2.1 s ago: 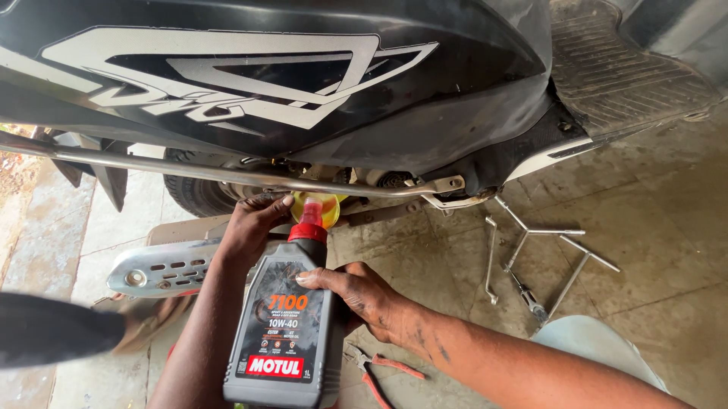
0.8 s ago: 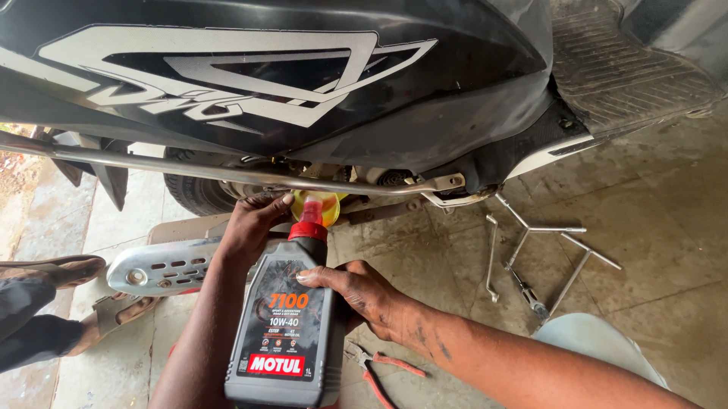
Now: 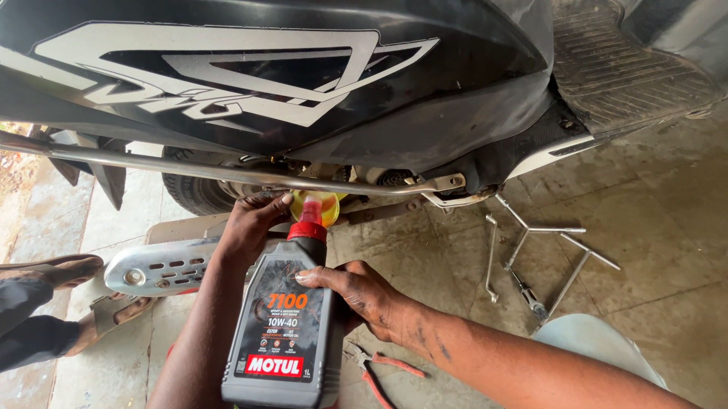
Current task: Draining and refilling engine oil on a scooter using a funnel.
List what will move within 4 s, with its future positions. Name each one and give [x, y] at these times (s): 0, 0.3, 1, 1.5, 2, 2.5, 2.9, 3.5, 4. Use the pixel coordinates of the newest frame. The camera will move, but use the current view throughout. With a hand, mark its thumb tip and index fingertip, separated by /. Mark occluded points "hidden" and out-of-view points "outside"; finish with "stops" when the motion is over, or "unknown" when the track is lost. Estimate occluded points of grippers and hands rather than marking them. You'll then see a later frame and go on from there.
grey Motul oil bottle: [287, 311] [287, 311] [287, 312] [288, 313] [289, 316] [318, 311] [385, 303] [453, 311] [442, 315]
right hand: [304, 277]/[302, 299] [304, 277]/[302, 299] [303, 276]/[302, 297] [304, 276]/[301, 296] [302, 282]/[306, 304] [313, 315]/[336, 284] [390, 324]/[410, 289] [473, 330]/[479, 291] [383, 259]/[394, 223]

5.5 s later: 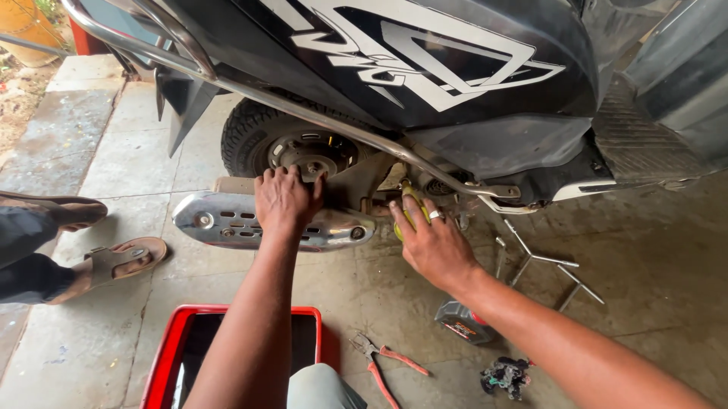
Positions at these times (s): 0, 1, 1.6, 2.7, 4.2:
yellow plastic funnel: [412, 214] [424, 218] [420, 221] [622, 311] [519, 342]
right hand: [407, 245]/[394, 204] [421, 243]/[419, 203] [422, 258]/[410, 223] [672, 325]/[669, 281] [544, 334]/[545, 325]

